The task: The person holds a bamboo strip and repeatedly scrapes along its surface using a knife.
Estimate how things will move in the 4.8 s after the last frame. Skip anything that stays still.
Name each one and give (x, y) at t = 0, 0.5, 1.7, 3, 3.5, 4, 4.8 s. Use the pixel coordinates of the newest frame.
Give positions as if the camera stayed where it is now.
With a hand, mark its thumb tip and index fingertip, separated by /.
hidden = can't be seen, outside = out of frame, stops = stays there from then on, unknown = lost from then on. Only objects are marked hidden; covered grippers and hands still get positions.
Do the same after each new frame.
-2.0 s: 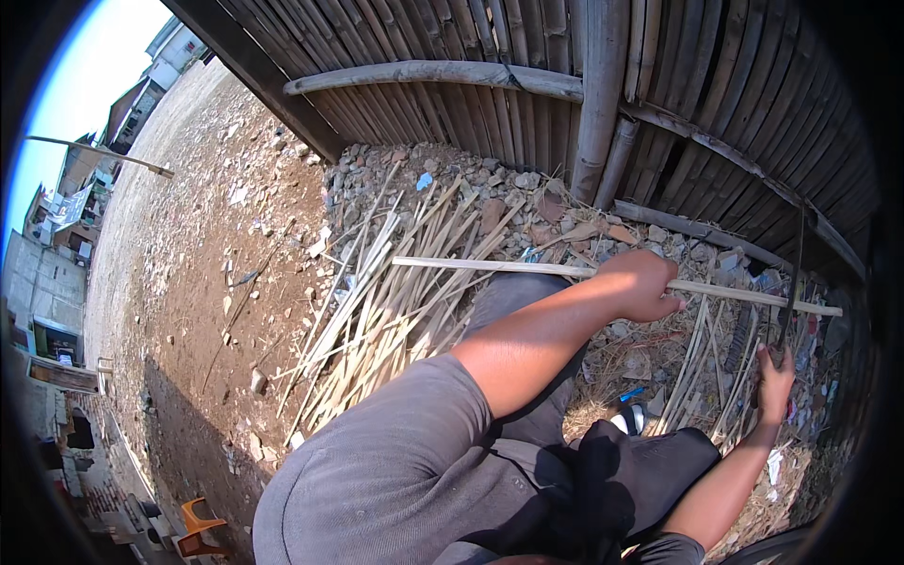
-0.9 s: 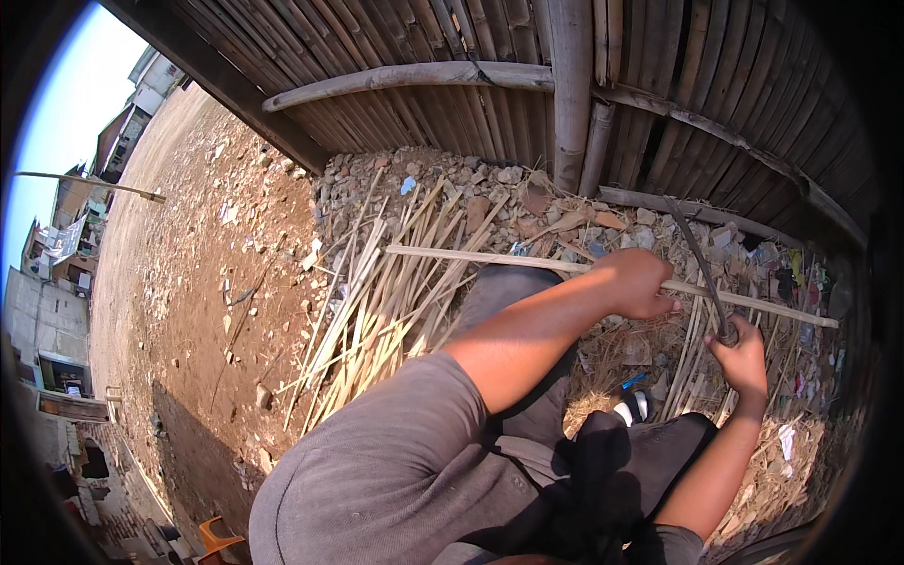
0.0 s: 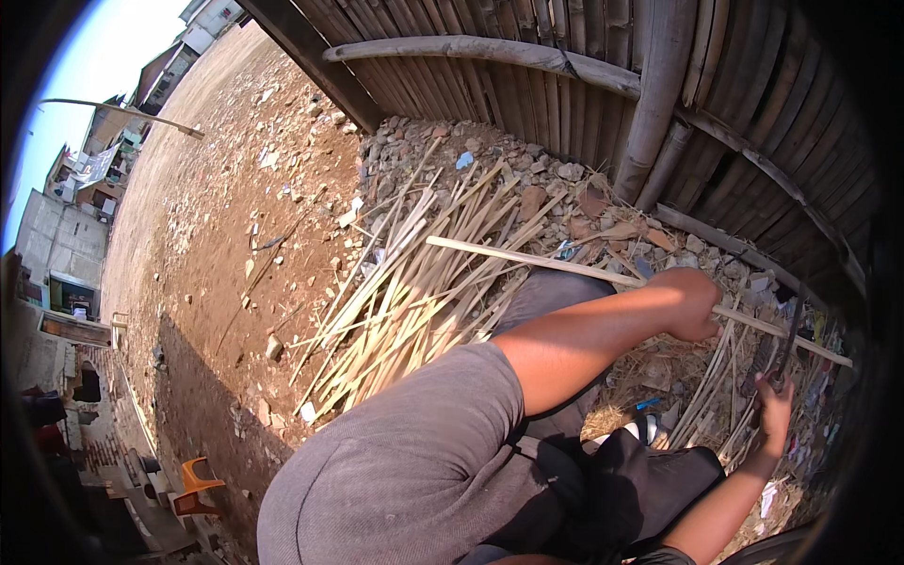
long thin bamboo strip: (650, 285) (673, 290) (713, 300) (717, 300) (720, 308) (719, 297) (702, 304)
long knife with wooden handle: (790, 336) (811, 325) (784, 297) (727, 293) (727, 286) (772, 289) (763, 291)
left hand: (714, 334)/(698, 314) (707, 326)/(685, 302) (705, 319)/(685, 297) (703, 314)/(687, 290) (703, 321)/(680, 299) (705, 323)/(681, 298) (697, 328)/(673, 303)
right hand: (759, 377)/(768, 372) (768, 377)/(776, 370) (753, 373)/(770, 364) (734, 372)/(750, 356) (733, 369)/(750, 354) (743, 371)/(747, 359) (743, 369)/(760, 354)

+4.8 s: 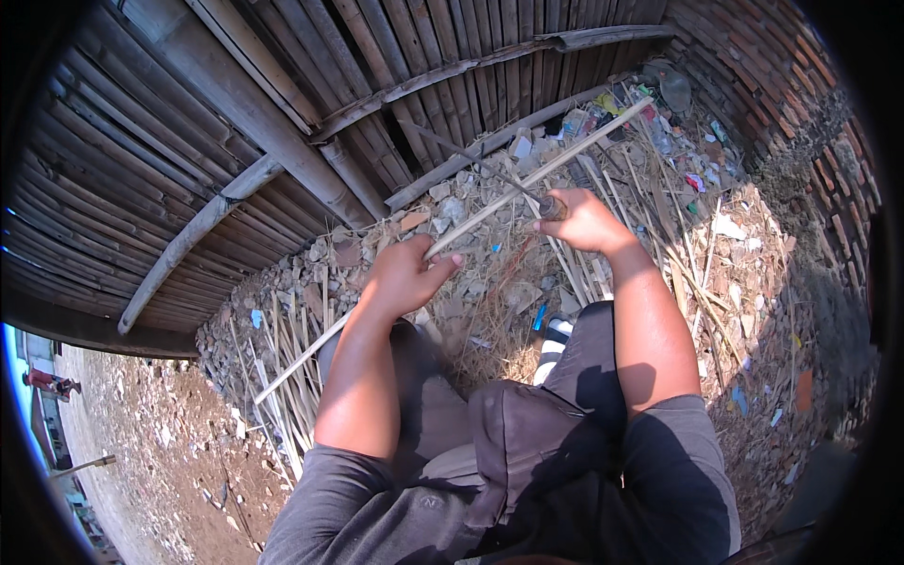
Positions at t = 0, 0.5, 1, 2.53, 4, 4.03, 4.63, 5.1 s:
long thin bamboo strip: (444, 242) (441, 227) (433, 249) (455, 224) (447, 223) (449, 225) (451, 224) (457, 216)
long knife with wooden handle: (487, 167) (496, 147) (533, 117) (467, 170) (443, 182) (433, 204) (461, 178) (480, 164)
left hand: (455, 262)/(427, 266) (447, 255)/(424, 260) (453, 263)/(424, 266) (450, 253)/(422, 262) (445, 256)/(419, 266) (445, 258)/(420, 267) (446, 258)/(421, 264) (434, 241)/(419, 248)
right hand: (539, 228)/(547, 198) (546, 214)/(556, 185) (557, 196)/(568, 178) (539, 218)/(539, 196) (519, 236)/(522, 206) (519, 238)/(520, 208) (532, 232)/(534, 202) (538, 214)/(548, 189)

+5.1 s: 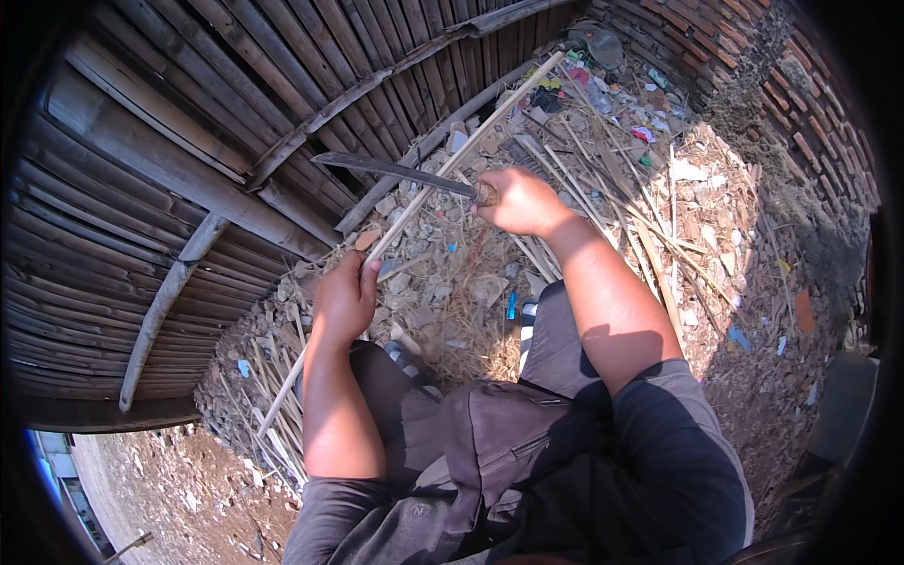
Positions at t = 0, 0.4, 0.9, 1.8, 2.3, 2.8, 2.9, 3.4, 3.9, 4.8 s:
long knife with wooden handle: (407, 172) (418, 156) (415, 161) (443, 119) (461, 109) (394, 210) (381, 212) (360, 249) (382, 206) (358, 224)
left hand: (376, 261)/(366, 270) (371, 253)/(366, 259) (374, 254)/(369, 263) (378, 255)/(370, 270) (383, 257)/(374, 274) (389, 250)/(379, 269) (387, 249)/(378, 270) (392, 245)/(386, 263) (386, 248)/(380, 265) (387, 254)/(381, 266)
right hand: (475, 208)/(481, 180) (484, 202)/(487, 174) (487, 202)/(486, 173) (491, 187)/(496, 164) (498, 182)/(507, 161) (473, 238)/(468, 208) (467, 241)/(460, 211) (457, 246)/(445, 218) (461, 236)/(459, 211) (451, 238)/(442, 210)

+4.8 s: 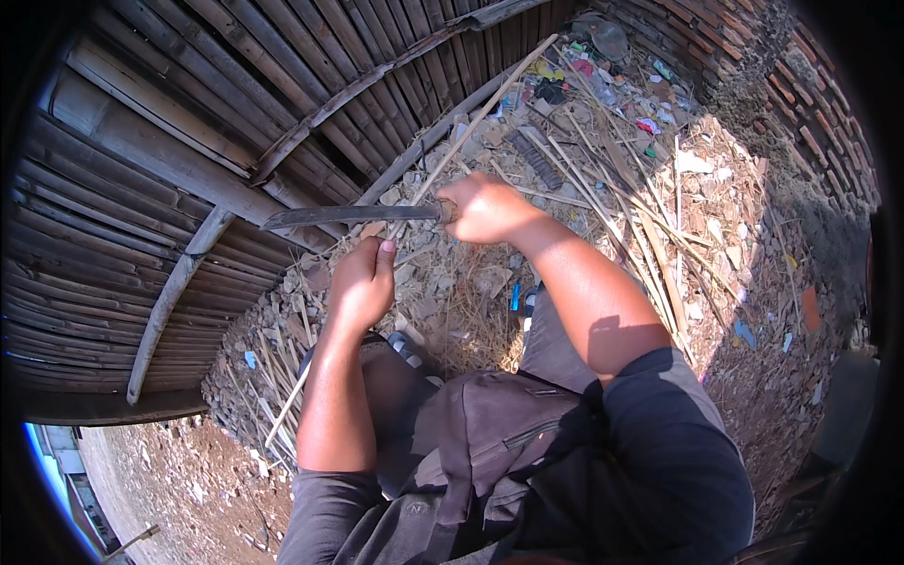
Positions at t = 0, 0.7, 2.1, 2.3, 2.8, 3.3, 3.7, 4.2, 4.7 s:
long thin bamboo strip: (397, 230) (375, 263) (383, 290) (385, 290) (382, 280) (383, 281) (386, 279) (383, 285) (382, 287)
long knife with wooden handle: (359, 213) (377, 202) (398, 179) (375, 236) (374, 235) (374, 239) (371, 238) (384, 198) (411, 151)
left hand: (387, 242)/(382, 254) (369, 289)/(376, 296) (375, 319)/(380, 329) (381, 318)/(379, 332) (378, 307)/(370, 323) (372, 304)/(375, 319) (375, 299)/(383, 318) (378, 303)/(383, 320) (384, 303)/(383, 320)
right hand: (451, 227)/(442, 199) (465, 228)/(455, 208) (472, 221)/(470, 197) (470, 237)/(453, 216) (465, 241)/(450, 214) (468, 240)/(447, 218) (458, 246)/(449, 217) (462, 235)/(464, 204) (468, 211)/(471, 185)

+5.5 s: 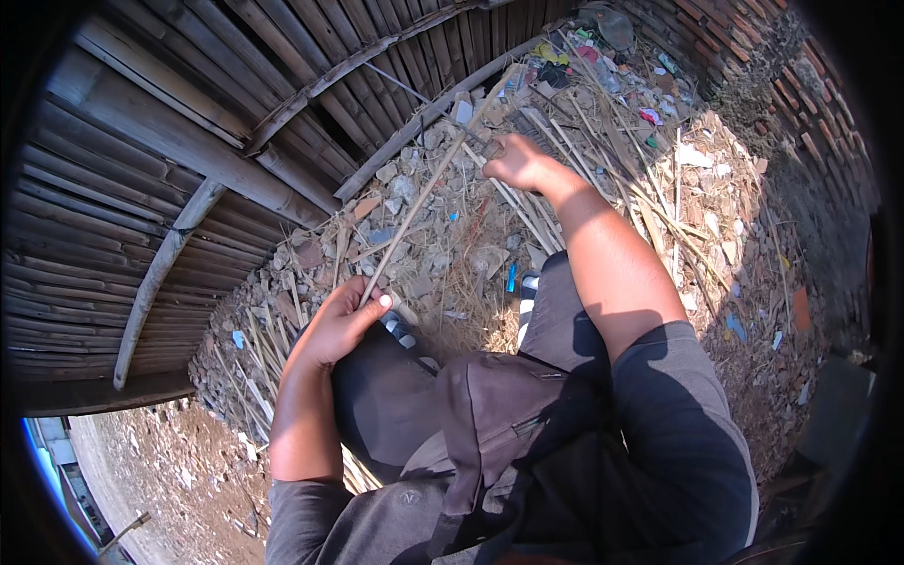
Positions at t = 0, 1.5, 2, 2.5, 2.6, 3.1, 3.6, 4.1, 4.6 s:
long thin bamboo strip: (376, 275) (373, 265) (363, 263) (351, 286) (353, 308) (352, 353) (348, 337) (348, 336) (346, 344)
long knife with wooden handle: (434, 105) (419, 118) (373, 158) (368, 173) (360, 236) (368, 216) (365, 208) (360, 227) (365, 200)
left hand: (393, 297)/(380, 300) (386, 298)/(373, 293) (381, 313)/(366, 313) (347, 360)/(340, 372) (338, 381)/(333, 399) (328, 444)/(320, 456) (336, 426)/(327, 439) (337, 419)/(329, 431) (335, 421)/(325, 432)
right hand: (478, 174)/(483, 157) (476, 183)/(480, 163) (467, 188)/(462, 161) (462, 203)/(455, 175) (455, 230)/(440, 206) (453, 236)/(443, 199) (448, 239)/(436, 211) (446, 246)/(438, 223) (451, 222)/(442, 200)

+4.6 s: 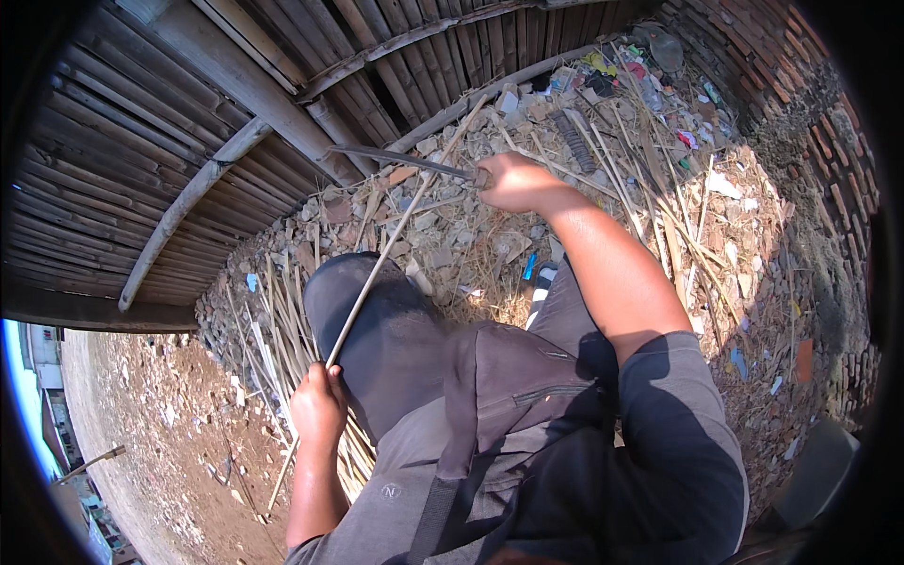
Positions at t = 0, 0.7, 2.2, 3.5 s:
long thin bamboo strip: (363, 292) (365, 279) (362, 274) (351, 260)
long knife with wooden handle: (410, 160) (460, 100) (461, 101) (380, 155)
left hand: (335, 365)/(323, 374) (329, 358)/(317, 370) (321, 351)/(324, 374) (320, 343)/(314, 357)
right hand: (486, 194)/(481, 174) (501, 167)/(503, 151) (495, 173)/(492, 155) (451, 194)/(460, 171)

